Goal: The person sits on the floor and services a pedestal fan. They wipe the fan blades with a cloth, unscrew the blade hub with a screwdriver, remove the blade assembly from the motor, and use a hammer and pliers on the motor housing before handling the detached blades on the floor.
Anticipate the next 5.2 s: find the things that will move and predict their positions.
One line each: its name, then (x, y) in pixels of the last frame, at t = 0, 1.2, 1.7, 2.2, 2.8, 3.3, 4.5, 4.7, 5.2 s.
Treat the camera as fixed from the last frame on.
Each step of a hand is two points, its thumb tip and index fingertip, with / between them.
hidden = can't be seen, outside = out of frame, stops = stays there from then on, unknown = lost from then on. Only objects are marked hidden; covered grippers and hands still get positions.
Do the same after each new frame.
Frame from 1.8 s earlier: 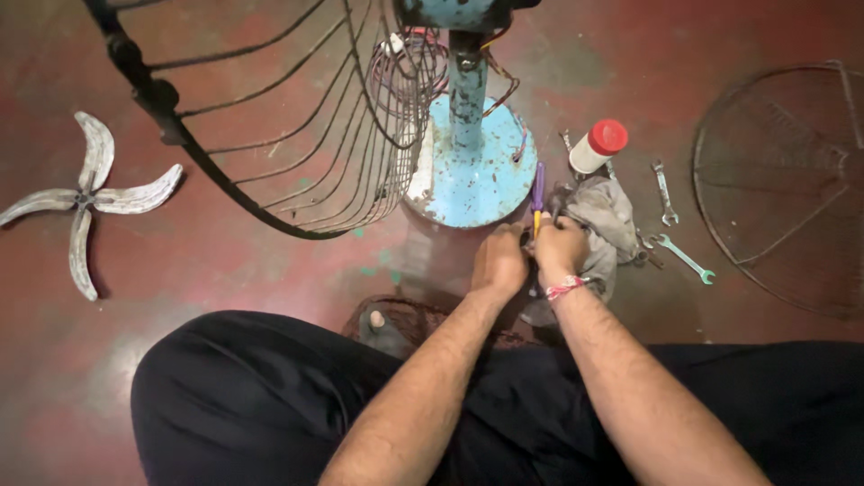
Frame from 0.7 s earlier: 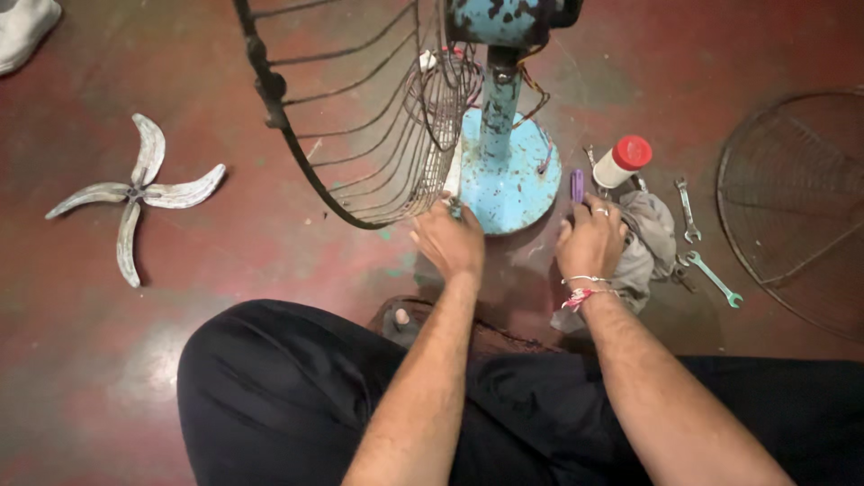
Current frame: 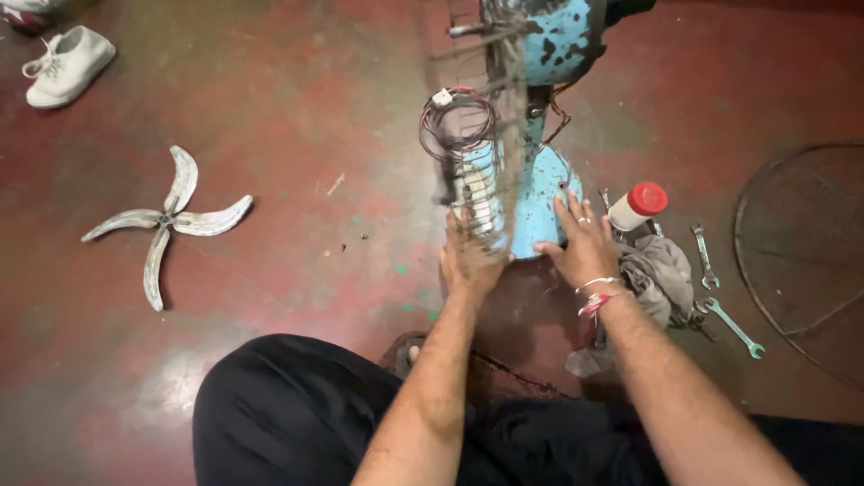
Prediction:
blue pedestal fan: (524, 151) (527, 110) (519, 86) (510, 121) stops
white four-blade fan propeller: (166, 220) (166, 220) (166, 220) (166, 220) (166, 220) (164, 219) (234, 186) (239, 197) (262, 198)
small metal scraper blade: hidden hidden hidden hidden hidden hidden (359, 244) (357, 242) (367, 207)
left hand: (515, 255)/(479, 203) (484, 232)/(468, 176) (501, 232)/(478, 175) (398, 210)/(379, 164) (259, 250)/(226, 226) (266, 235)/(233, 209) (235, 229)/(216, 227) (236, 239)/(217, 235) (261, 239)/(242, 236)
right hand: (533, 245)/(556, 192) (536, 214)/(550, 154) (545, 179)/(548, 134) (447, 227)/(456, 191) (312, 270)/(285, 227) (315, 275)/(294, 233) (358, 249)/(356, 217) (347, 254)/(351, 235) (367, 205)/(369, 202)

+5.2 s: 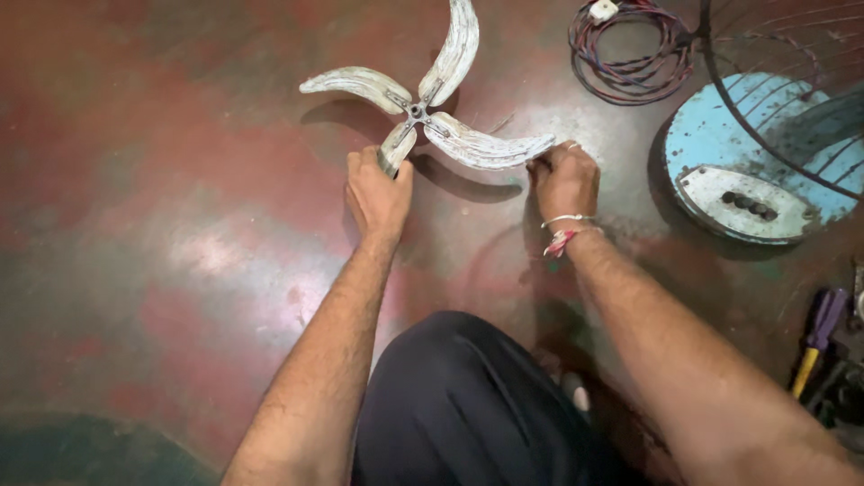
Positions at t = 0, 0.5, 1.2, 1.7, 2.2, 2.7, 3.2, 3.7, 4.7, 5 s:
blue pedestal fan: (799, 132) (799, 132) outside outside outside stops
white four-blade fan propeller: (417, 112) (477, 123) (581, 138) (622, 168) (655, 245) (640, 262) (659, 271) (656, 273) stops
grey cloth rag: (844, 425) (844, 425) (844, 425) (844, 425) (844, 425) (844, 425) outside outside outside outside
small metal scraper blade: (535, 165) (653, 215) hidden hidden (721, 305) (683, 322) hidden hidden hidden hidden
left hand: (404, 163)/(380, 151) (441, 162)/(424, 141) (523, 158)/(518, 131) (560, 178)/(554, 153) (592, 269)/(578, 235) (573, 272)/(582, 244) (643, 314)/(632, 289) (728, 380)/(719, 327) (653, 288)/(657, 258) (643, 308)/(654, 256)
right hand: (535, 162)/(540, 159) (637, 207)/(657, 191) (696, 181)/(833, 147) (747, 138)/outside (685, 307)/(719, 280) (660, 323)/(673, 306) (798, 360)/outside outside (841, 312)/outside (751, 311)/(789, 271)

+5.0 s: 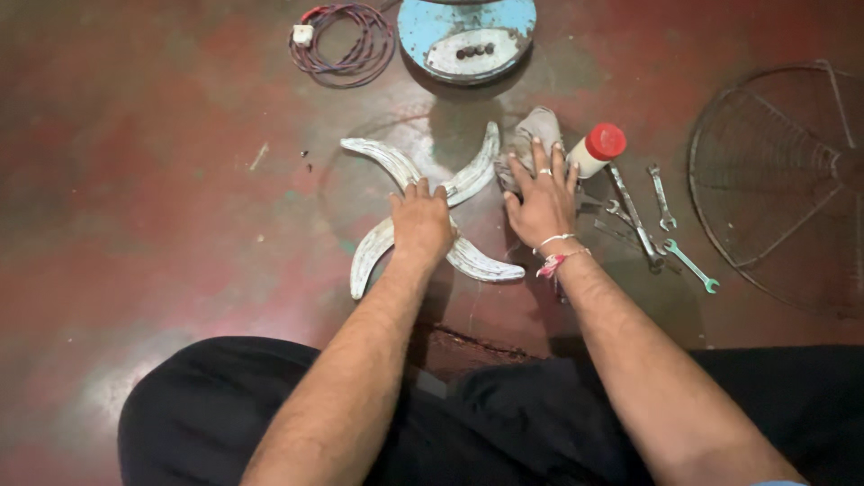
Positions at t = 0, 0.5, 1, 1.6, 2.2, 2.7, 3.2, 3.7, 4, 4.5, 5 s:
white four-blade fan propeller: (429, 205) (429, 205) (431, 204) (429, 198) (429, 191) (429, 190) (430, 190) (429, 188) (414, 184) (428, 180) (426, 171)
small metal scraper blade: hidden hidden hidden (500, 232) (494, 233) (516, 200) (505, 198) (494, 196) (489, 200) (482, 206) (482, 203)
left hand: (452, 232)/(438, 190) (453, 233)/(437, 191) (456, 232)/(437, 192) (446, 233)/(425, 193) (438, 219)/(410, 190) (412, 196)/(410, 191) (406, 196)/(398, 187) (438, 219)/(400, 171) (420, 209)/(393, 164) (450, 216)/(420, 151) (448, 205)/(409, 179)
right hand: (510, 196)/(510, 156) (618, 215)/(621, 215) (615, 215)/(617, 212) (480, 240)/(498, 220) (486, 244)/(491, 226) (505, 206)/(511, 178) (515, 183)/(542, 160) (493, 209)/(496, 190) (493, 217)/(490, 188) (488, 222)/(486, 201) (488, 211)/(486, 191)

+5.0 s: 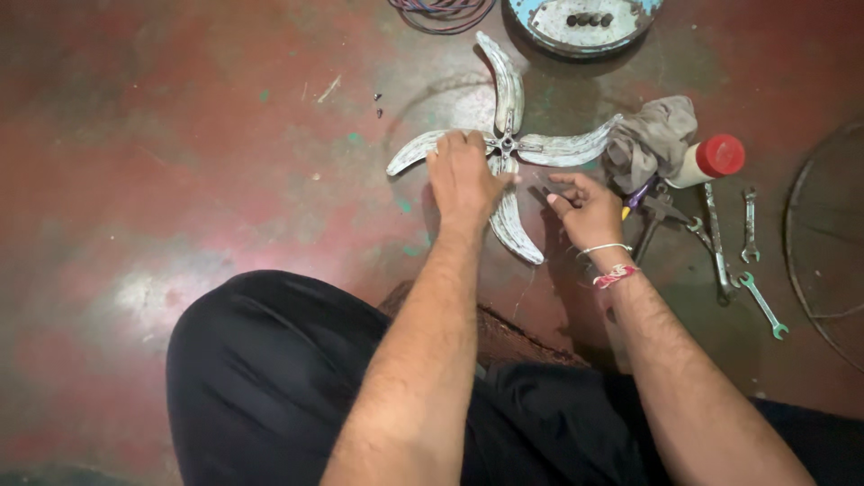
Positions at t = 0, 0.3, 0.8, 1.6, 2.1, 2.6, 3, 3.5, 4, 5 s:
small metal scraper blade: (547, 189) (573, 180) (558, 178) (533, 175) (531, 183) (530, 175) (529, 180) (529, 190) (527, 183) (538, 199)
left hand: (515, 184)/(480, 148) (507, 195)/(482, 165) (503, 180)/(491, 150) (495, 184)/(386, 154) (497, 186)/(379, 157) (497, 185)/(381, 157) (495, 184)/(379, 157) (497, 184)/(380, 156) (497, 184)/(381, 157) (513, 199)/(491, 112)
right hand: (551, 199)/(554, 178) (580, 190)/(592, 145) (621, 157)/(626, 134) (541, 181)/(537, 165) (536, 189)/(530, 174) (545, 183)/(535, 169) (541, 189)/(536, 173) (540, 195)/(535, 181) (539, 193)/(535, 177) (550, 208)/(545, 190)

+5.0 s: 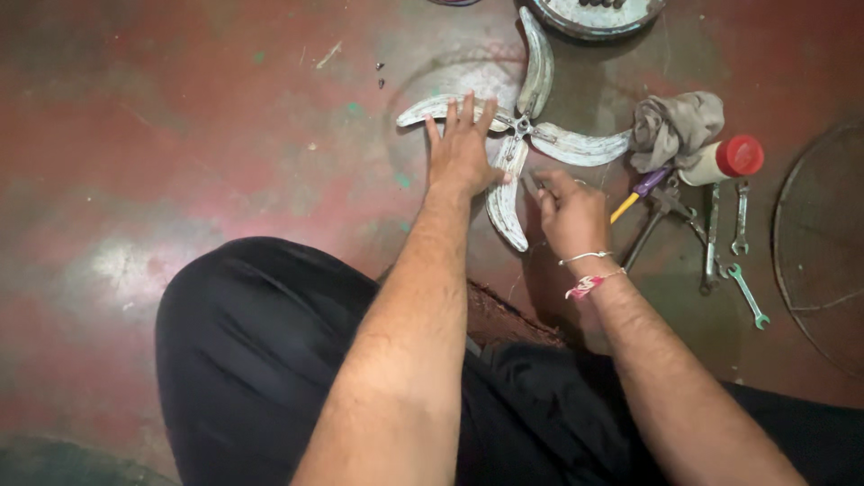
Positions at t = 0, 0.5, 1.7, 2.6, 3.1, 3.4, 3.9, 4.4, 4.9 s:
white four-blade fan propeller: (521, 126) (503, 115) stops
small metal scraper blade: (533, 185) (532, 182) (535, 185) hidden hidden hidden hidden hidden (521, 146)
left hand: (508, 183)/(491, 93) (507, 174)/(464, 106) (522, 193)/(460, 102) stops
right hand: (544, 194)/(540, 176) (534, 200)/(534, 168) (540, 193)/(534, 163) (525, 189)/(524, 156) (521, 190)/(527, 158) (523, 188)/(529, 155) (522, 191)/(526, 151) (525, 184)/(525, 143) (536, 171)/(520, 139)

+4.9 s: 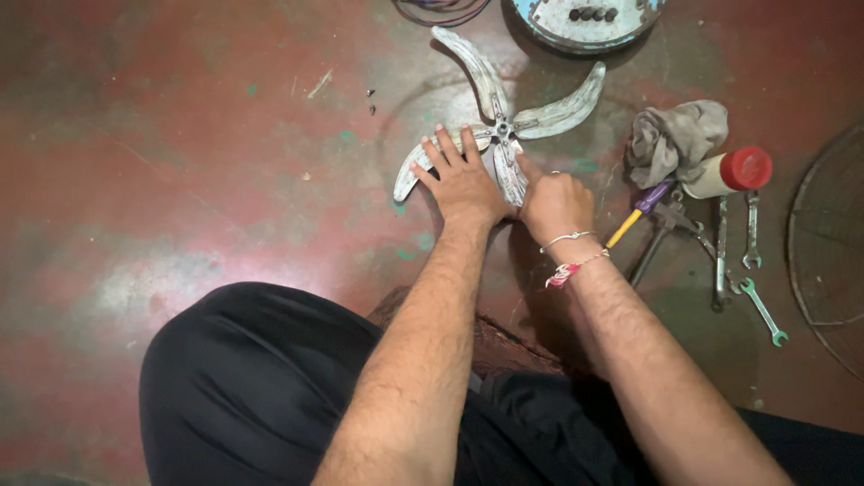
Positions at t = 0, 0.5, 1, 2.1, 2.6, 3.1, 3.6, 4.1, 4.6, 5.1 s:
right hand: (536, 187)/(519, 156) (534, 187)/(517, 163) (527, 208)/(520, 167) (535, 195)/(524, 160) (523, 207)/(528, 167) (540, 192)/(530, 162) (532, 197)/(526, 157) (542, 182)/(521, 158) (533, 192)/(523, 160) (541, 183)/(532, 162)

